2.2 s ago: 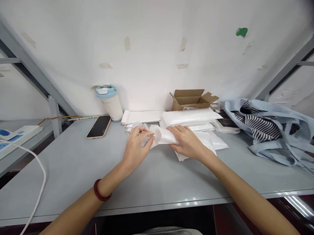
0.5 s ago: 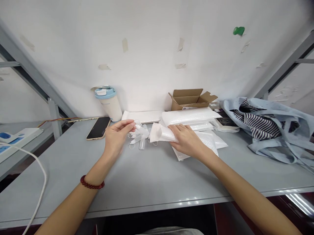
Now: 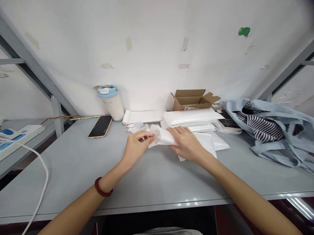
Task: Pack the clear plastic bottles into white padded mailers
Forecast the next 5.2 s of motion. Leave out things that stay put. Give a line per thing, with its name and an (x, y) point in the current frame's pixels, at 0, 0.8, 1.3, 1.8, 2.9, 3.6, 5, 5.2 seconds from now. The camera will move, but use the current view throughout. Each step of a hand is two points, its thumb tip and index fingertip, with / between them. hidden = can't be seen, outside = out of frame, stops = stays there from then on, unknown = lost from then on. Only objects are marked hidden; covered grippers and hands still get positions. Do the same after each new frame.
white padded mailer: (184, 142) (186, 138) (186, 139) (183, 143) (181, 145) (181, 148) (203, 141) (212, 135)
small clear plastic bottle: hidden (143, 133) (141, 126) (154, 138) hidden hidden hidden hidden
left hand: (155, 137)/(155, 137) (147, 136)/(143, 129) (140, 124)/(137, 120) (156, 139)/(159, 140) (160, 144)/(159, 142) (160, 150)/(152, 150) (165, 142)/(159, 151) (171, 138)/(172, 149)
right hand: (173, 143)/(167, 134) (177, 137)/(172, 129) (175, 138)/(171, 131) (172, 143)/(166, 136) (168, 148)/(162, 137) (164, 154)/(157, 143) (172, 146)/(162, 144) (168, 149)/(161, 152)

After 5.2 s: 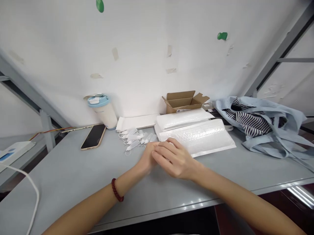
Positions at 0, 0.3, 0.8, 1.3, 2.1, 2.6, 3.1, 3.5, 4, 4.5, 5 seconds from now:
white padded mailer: (139, 122) (139, 122) (139, 122) (140, 121) (133, 113) (135, 122) (131, 119) (149, 136) (156, 137) (171, 140) (176, 142)
left hand: (164, 142)/(166, 153) (156, 143)/(165, 151) (145, 125)/(144, 126) (143, 123)/(144, 123) (122, 110)/(125, 111) (136, 123)/(141, 125) (125, 115)/(131, 116) (147, 145)/(156, 142) (155, 149)/(158, 144) (145, 146)/(149, 142) (146, 141)/(144, 147)
right hand: (159, 155)/(154, 158) (159, 153)/(159, 159) (175, 139)/(179, 141) (173, 140)/(178, 140) (177, 131)/(182, 125) (183, 126)/(187, 116) (191, 124)/(191, 117) (182, 121)/(180, 120) (167, 152)/(160, 128) (168, 153)/(158, 131) (170, 144)/(162, 135)

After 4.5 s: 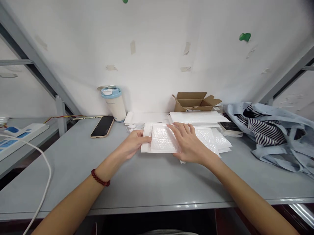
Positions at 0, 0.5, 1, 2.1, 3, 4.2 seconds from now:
white padded mailer: (179, 138) (183, 141) (190, 140) (191, 144) (187, 143) (187, 145)
small clear plastic bottle: hidden hidden (140, 131) (156, 135) hidden hidden
small clear plastic bottle: hidden hidden hidden hidden (142, 132) (155, 136)
left hand: (154, 140)/(157, 138) (154, 136)/(152, 142) (136, 134)/(141, 129) (158, 139)/(159, 134) (141, 129)/(141, 135) (155, 137)/(156, 138)
right hand: (175, 150)/(168, 127) (178, 142)/(170, 132) (182, 140)/(175, 131) (179, 145)/(172, 135) stops

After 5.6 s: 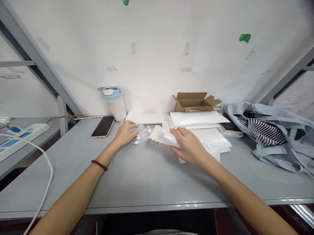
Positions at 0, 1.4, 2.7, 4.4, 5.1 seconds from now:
white padded mailer: (187, 144) (187, 145) (183, 136) (202, 135) (206, 133)
small clear plastic bottle: (139, 129) (152, 133) hidden hidden hidden
left hand: (140, 131)/(139, 129) (154, 133)/(151, 139) (146, 125)/(147, 136) (172, 131)/(175, 137) (149, 120)/(148, 121)
right hand: (176, 145)/(170, 136) (174, 146)/(168, 136) (177, 140)/(163, 135) (176, 140)/(172, 139) (178, 131)/(175, 132)

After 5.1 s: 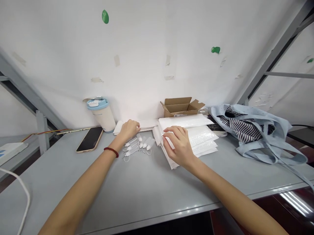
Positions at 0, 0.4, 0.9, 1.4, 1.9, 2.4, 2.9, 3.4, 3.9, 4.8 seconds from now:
white padded mailer: (138, 125) (138, 121) (146, 135) (147, 137) (167, 156) (176, 143) (176, 148) (173, 147) (171, 147) (171, 153)
small clear plastic bottle: hidden hidden hidden hidden hidden (131, 141) (129, 135) (132, 135) hidden hidden
left hand: (139, 128)/(139, 128) (132, 120)/(135, 120) (142, 146)/(151, 141) (127, 137)/(128, 139) (144, 154)/(146, 156) (131, 143)/(129, 146) (129, 139)/(127, 137) (126, 137)/(128, 134) (130, 142)/(127, 147) (128, 141)/(129, 142)
right hand: (166, 138)/(163, 138) (165, 136)/(165, 128) (170, 137)/(157, 128) (167, 143)/(158, 133) (155, 165)/(147, 141) (169, 142)/(166, 132) (167, 148)/(162, 138) (164, 149)/(161, 137) (163, 143)/(167, 124) (163, 153)/(157, 138)

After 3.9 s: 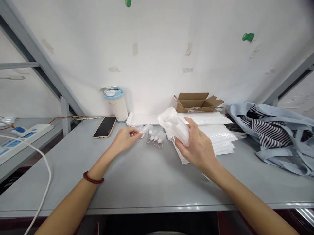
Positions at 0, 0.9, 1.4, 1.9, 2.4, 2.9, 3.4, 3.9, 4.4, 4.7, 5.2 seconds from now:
white padded mailer: (189, 142) (186, 148) (185, 154) (191, 158) (187, 169) (186, 168) (185, 165) (177, 166) (179, 166) (181, 166) (193, 171)
small clear plastic bottle: hidden hidden hidden (140, 128) (155, 150) hidden hidden hidden hidden hidden hidden
left hand: (143, 133)/(139, 138) (142, 132)/(143, 133) (148, 132)/(150, 135) (137, 130)/(135, 132) (156, 154)/(158, 157) (156, 151)/(158, 160) (154, 143)/(150, 143) (149, 147)/(146, 151) (147, 152)/(154, 154) (144, 156)/(155, 153) (159, 156)/(160, 155)
right hand: (178, 138)/(184, 118) (175, 148)/(171, 132) (171, 153)/(166, 137) (174, 148)/(173, 133) (168, 163)/(162, 146) (167, 162)/(160, 146) (166, 160)/(163, 141) (156, 179)/(155, 165) (170, 169)/(164, 170) (169, 166)/(166, 169) (175, 159)/(176, 163)

